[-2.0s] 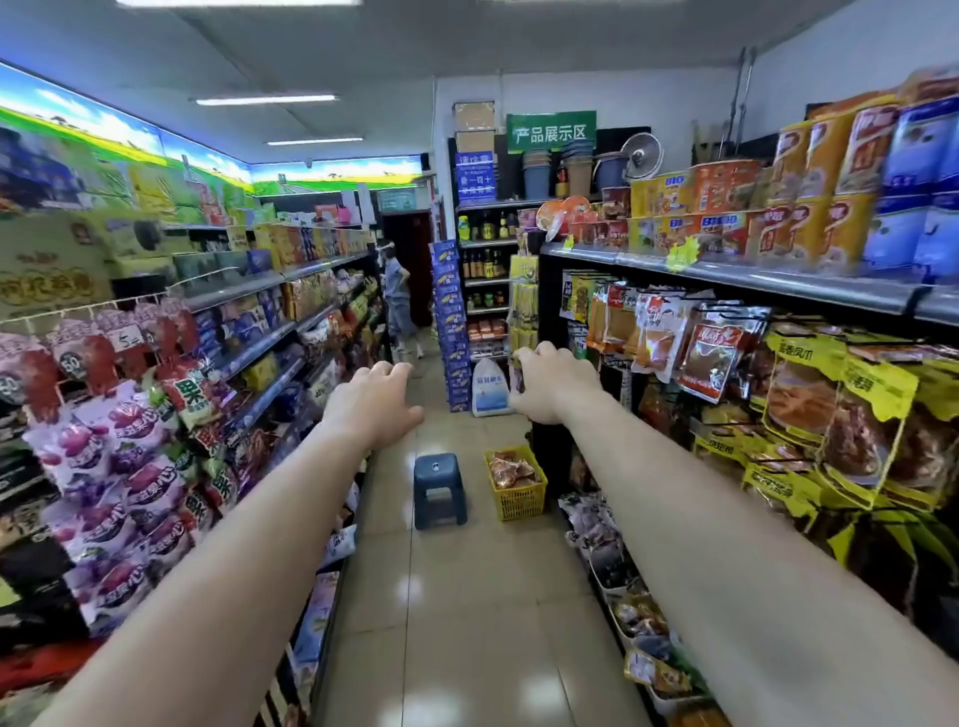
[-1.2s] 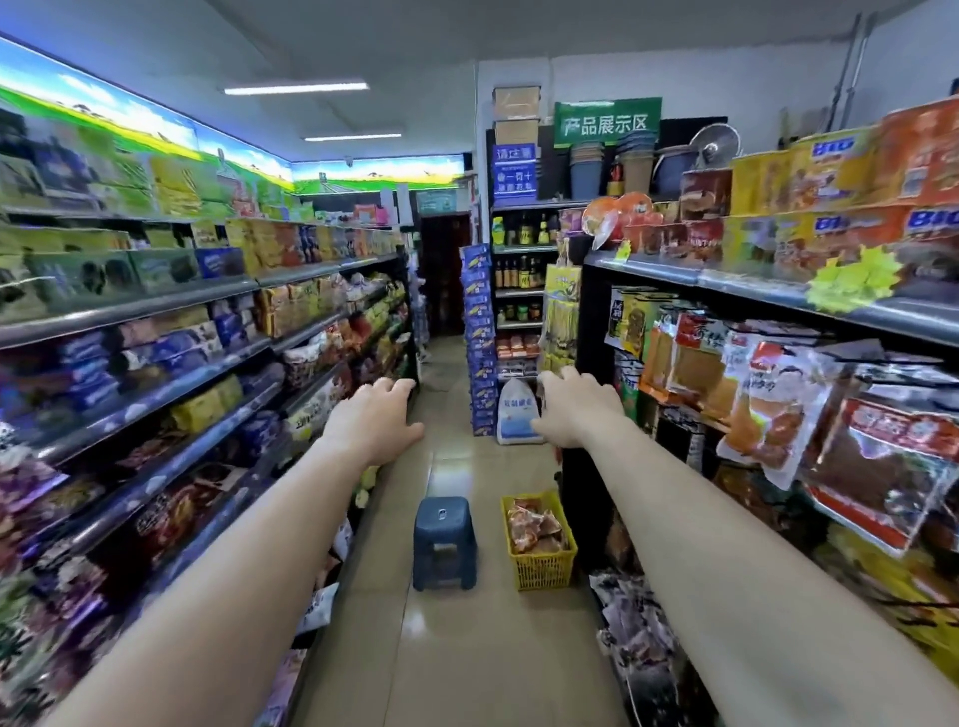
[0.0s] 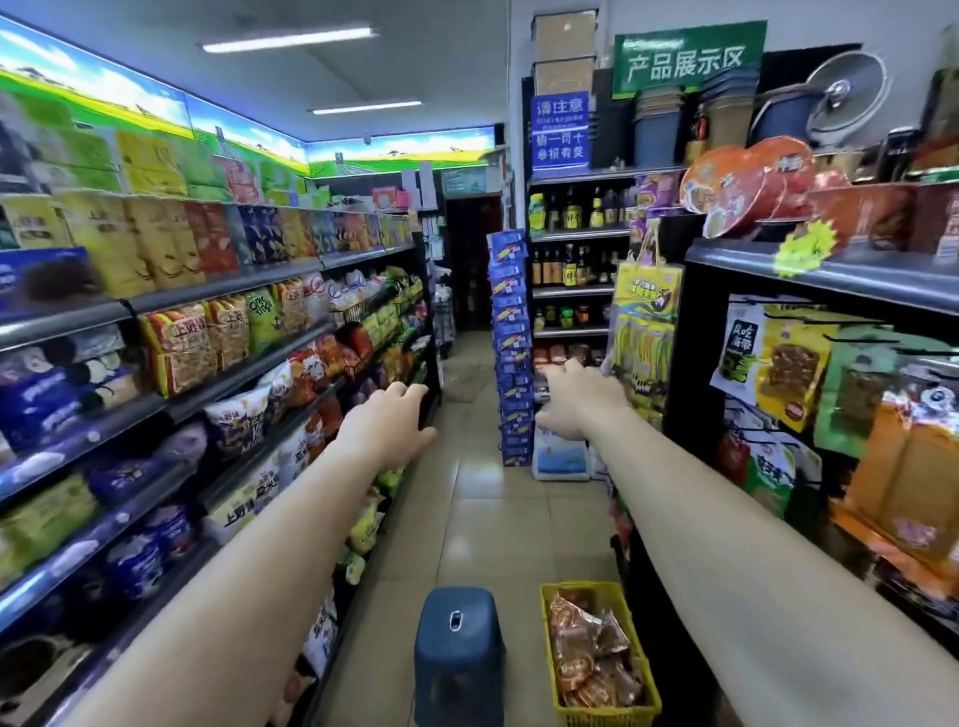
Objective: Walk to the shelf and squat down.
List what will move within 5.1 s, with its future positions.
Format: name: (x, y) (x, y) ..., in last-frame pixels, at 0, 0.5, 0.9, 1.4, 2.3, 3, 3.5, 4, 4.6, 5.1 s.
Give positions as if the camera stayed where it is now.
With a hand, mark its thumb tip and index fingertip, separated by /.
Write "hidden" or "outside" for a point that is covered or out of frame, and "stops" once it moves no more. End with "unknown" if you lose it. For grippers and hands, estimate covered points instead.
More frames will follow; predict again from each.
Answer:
left hand: (435, 426)/(424, 382) (389, 367)/(383, 344) (402, 347)/(397, 329) (433, 316)/(429, 302) (454, 303)/(456, 295) (545, 294)/(554, 284) (574, 297)/(590, 288) (571, 305)/(590, 296) (607, 376)/(632, 369) (627, 500)/(646, 499)
right hand: (537, 414)/(548, 383) (448, 355)/(459, 334) (449, 340)/(457, 325) (478, 313)/(485, 301) (480, 296)/(490, 287) (561, 298)/(576, 293) (577, 303)/(595, 296) (570, 320)/(587, 314) (614, 386)/(642, 385) (640, 516)/(667, 526)

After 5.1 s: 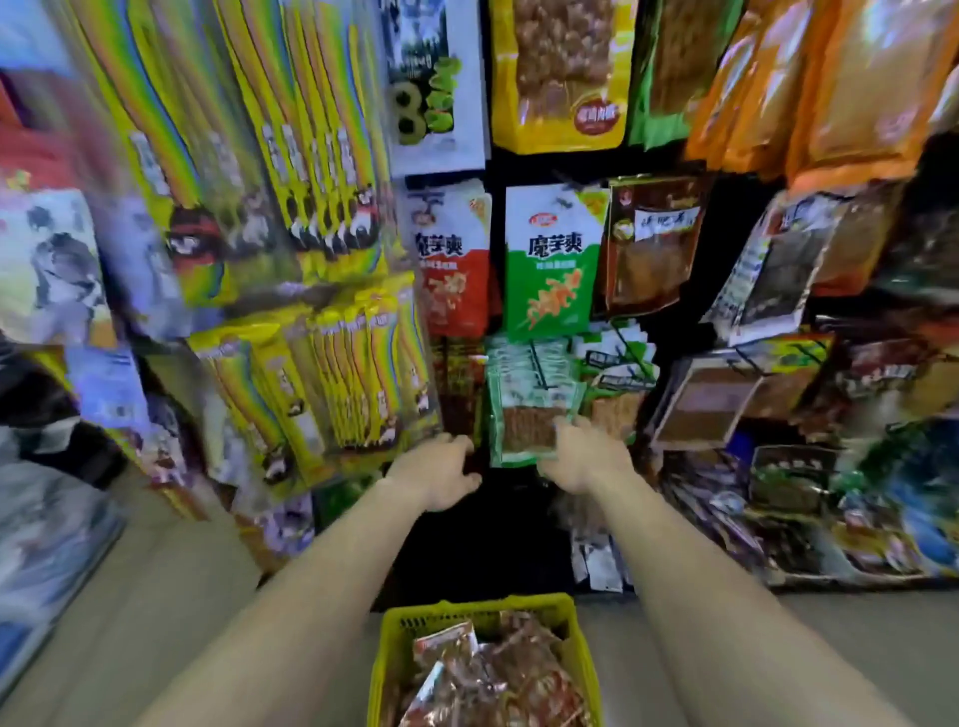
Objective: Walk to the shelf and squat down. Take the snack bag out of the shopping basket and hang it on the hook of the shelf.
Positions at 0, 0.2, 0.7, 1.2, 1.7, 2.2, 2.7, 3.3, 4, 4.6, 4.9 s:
orange snack bag: hidden hidden hidden hidden hidden (426, 688) (430, 665) (443, 628) (442, 602) (459, 616) (445, 623)
orange snack bag: hidden hidden (543, 672) (543, 672) (548, 674) (553, 652) (518, 636) (523, 625) (524, 616) (499, 648) (490, 640)
left hand: (482, 475)/(468, 444) (473, 552)/(464, 521) (438, 631)/(427, 599) (451, 670)/(440, 645) (451, 675)/(442, 684) (432, 634)/(427, 638) (466, 613)/(468, 620) (452, 633)/(450, 614) (444, 587)/(444, 588) (477, 627)/(469, 625) (470, 621)/(455, 623)
right hand: (536, 462)/(555, 426) (517, 542)/(534, 507) (502, 632)/(516, 586) (501, 706)/(512, 674) (488, 718)/(493, 694) (520, 642)/(525, 622) (501, 638)/(488, 588) (503, 611)/(509, 608) (512, 617)/(507, 594) (482, 637)/(482, 599) (482, 636)/(488, 603)

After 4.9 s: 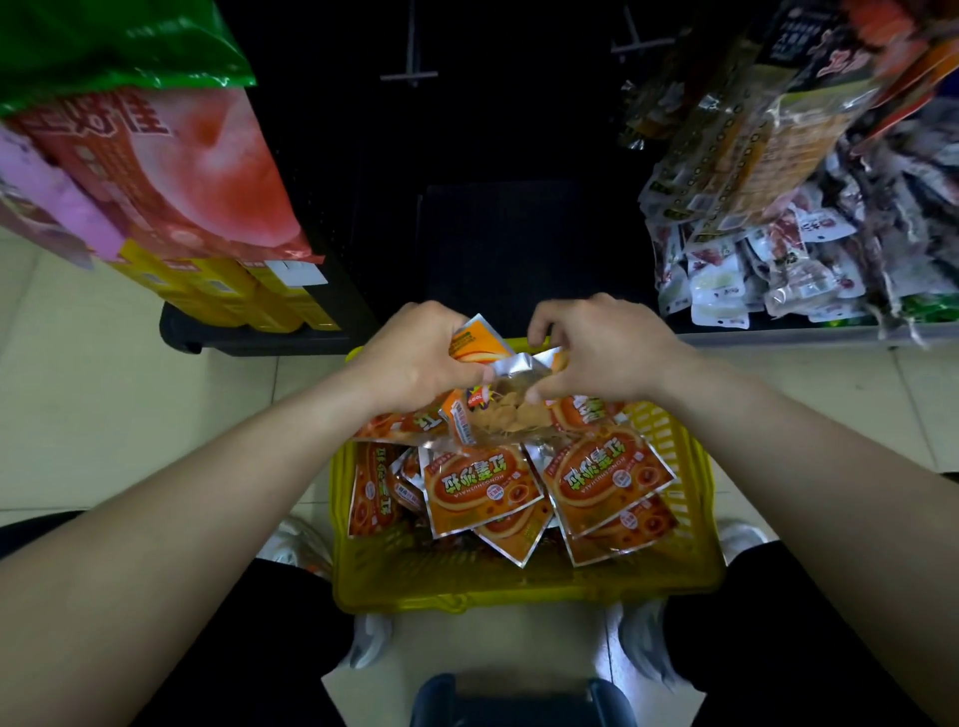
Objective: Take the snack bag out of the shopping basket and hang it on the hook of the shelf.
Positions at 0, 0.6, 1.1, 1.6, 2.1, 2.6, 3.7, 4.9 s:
orange snack bag: (442, 378) (429, 371) (458, 371) (487, 363) (506, 335) (517, 346) (513, 368) hidden
orange snack bag: (527, 402) (535, 338) (539, 387) (524, 368) (491, 360) (508, 383) (516, 377) (563, 401)
left hand: (495, 374)/(465, 378) (453, 323)/(454, 335) (500, 322)/(505, 325) (502, 337)/(492, 342) (469, 311)/(481, 293) (481, 318)/(482, 307) (471, 325)/(478, 315) (470, 301)/(470, 274)
right hand: (521, 401)/(532, 342) (572, 289)/(570, 287) (524, 347)/(539, 321) (514, 332)/(557, 332) (533, 320)/(537, 318) (525, 318)/(540, 301) (552, 287)/(547, 303) (614, 315)/(614, 327)

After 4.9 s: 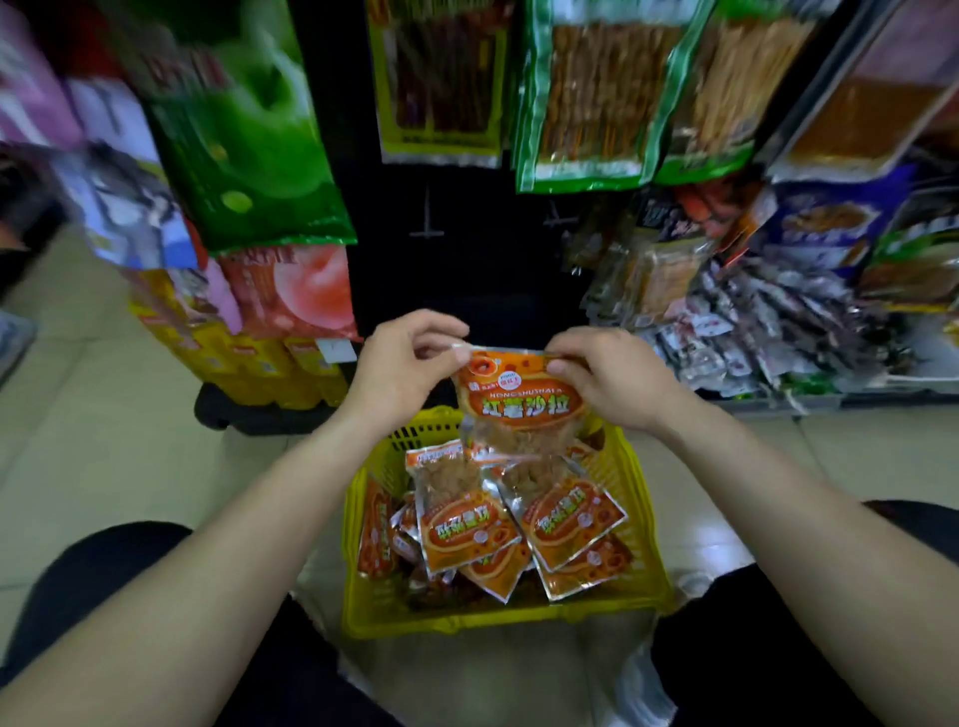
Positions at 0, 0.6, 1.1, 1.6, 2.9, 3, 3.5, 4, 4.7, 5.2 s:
orange snack bag: (520, 405) (542, 432) (534, 398) (506, 381) (453, 281) stops
orange snack bag: (557, 507) (557, 507) (557, 507) (557, 507) (557, 507) (557, 507) (557, 507) (557, 507) (534, 502) (539, 514)
left hand: (467, 355)/(468, 339) (478, 356)/(478, 345) (480, 336)/(480, 323) (466, 322)/(464, 313) (472, 326)/(466, 298) (475, 323)/(465, 296) (473, 345)/(462, 316) (473, 482)/(458, 457) (493, 532)/(486, 482) (497, 535)/(503, 507)
right hand: (547, 361)/(548, 371) (574, 368)/(577, 381) (564, 348)/(555, 346) (523, 339)/(524, 340) (471, 271)/(486, 235) (495, 286)/(506, 254) (521, 360)/(523, 336) (555, 484)/(559, 455) (558, 492)/(556, 476) (568, 519)/(574, 485)

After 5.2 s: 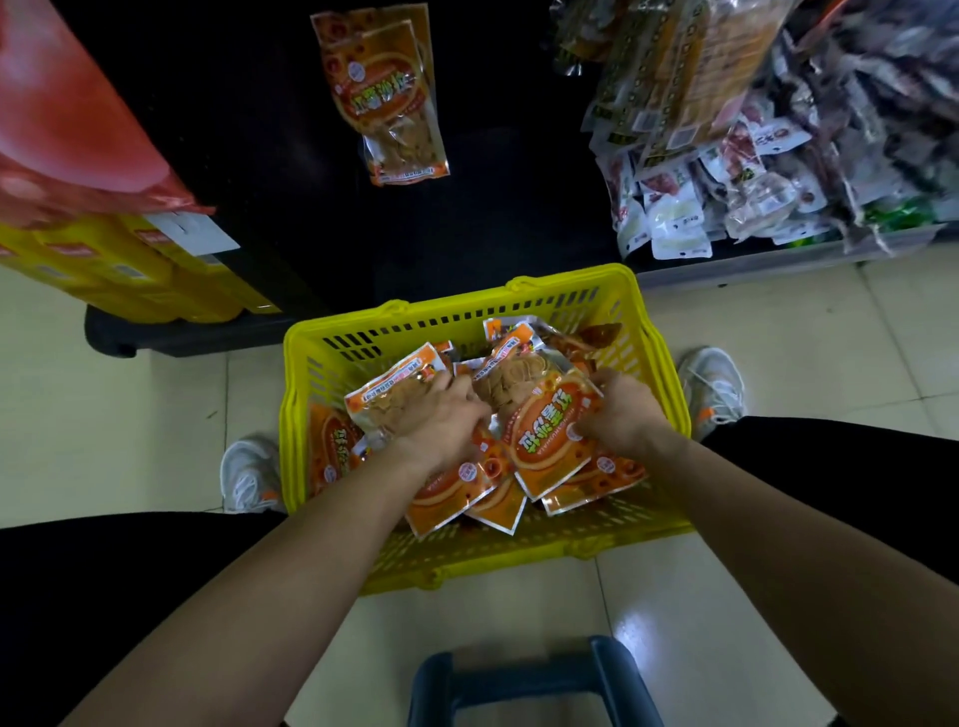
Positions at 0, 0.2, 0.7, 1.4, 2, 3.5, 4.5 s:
orange snack bag: (426, 442) (431, 434) (462, 355) (447, 280) (445, 244) (474, 207) (378, 108)
orange snack bag: (539, 412) (546, 385) (596, 305) (475, 238) (453, 231) (477, 195) (379, 91)
left hand: (485, 454)/(491, 418) (486, 433)/(474, 412) (469, 314)/(429, 324) (410, 177)/(378, 175) (383, 142)/(395, 152) (403, 271)/(384, 229) (419, 193)/(405, 142)
right hand: (575, 430)/(582, 384) (578, 386)/(571, 368) (552, 246)/(545, 282) (475, 168)/(492, 153) (481, 147)/(474, 139) (510, 120)/(482, 102) (401, 83)/(388, 52)

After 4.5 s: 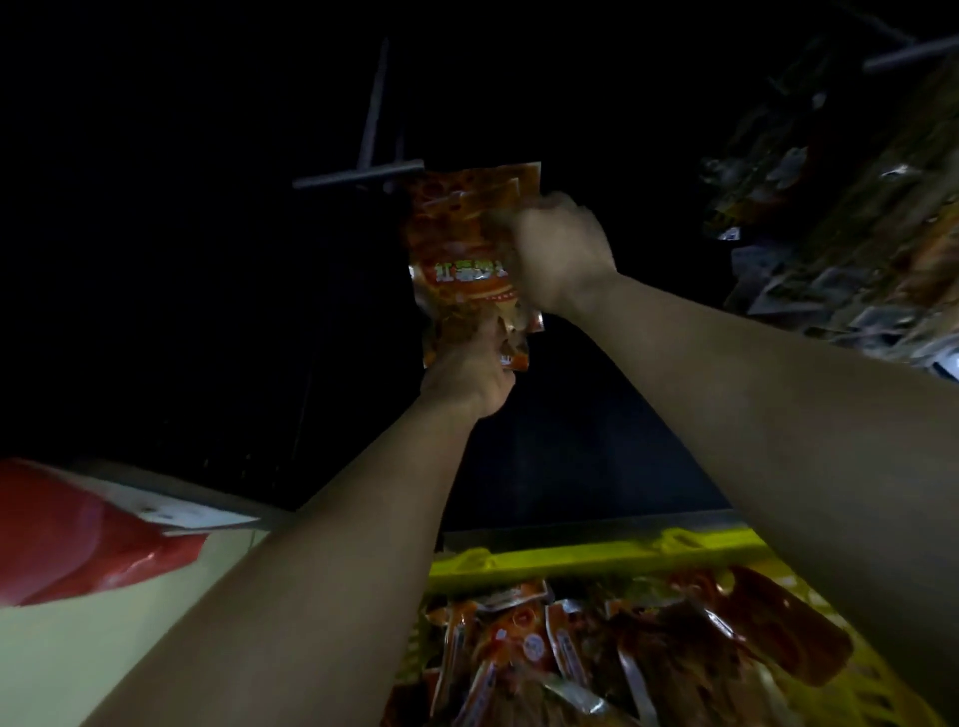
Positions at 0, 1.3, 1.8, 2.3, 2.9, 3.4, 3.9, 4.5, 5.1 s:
orange snack bag: (470, 273) (477, 335) stops
orange snack bag: (474, 255) (458, 242) stops
left hand: (510, 368)/(497, 305) outside/(520, 712) outside/(598, 695) outside outside outside outside (513, 713)/(547, 672) outside
right hand: (505, 249)/(490, 213) outside/(758, 722) outside outside outside outside outside outside outside

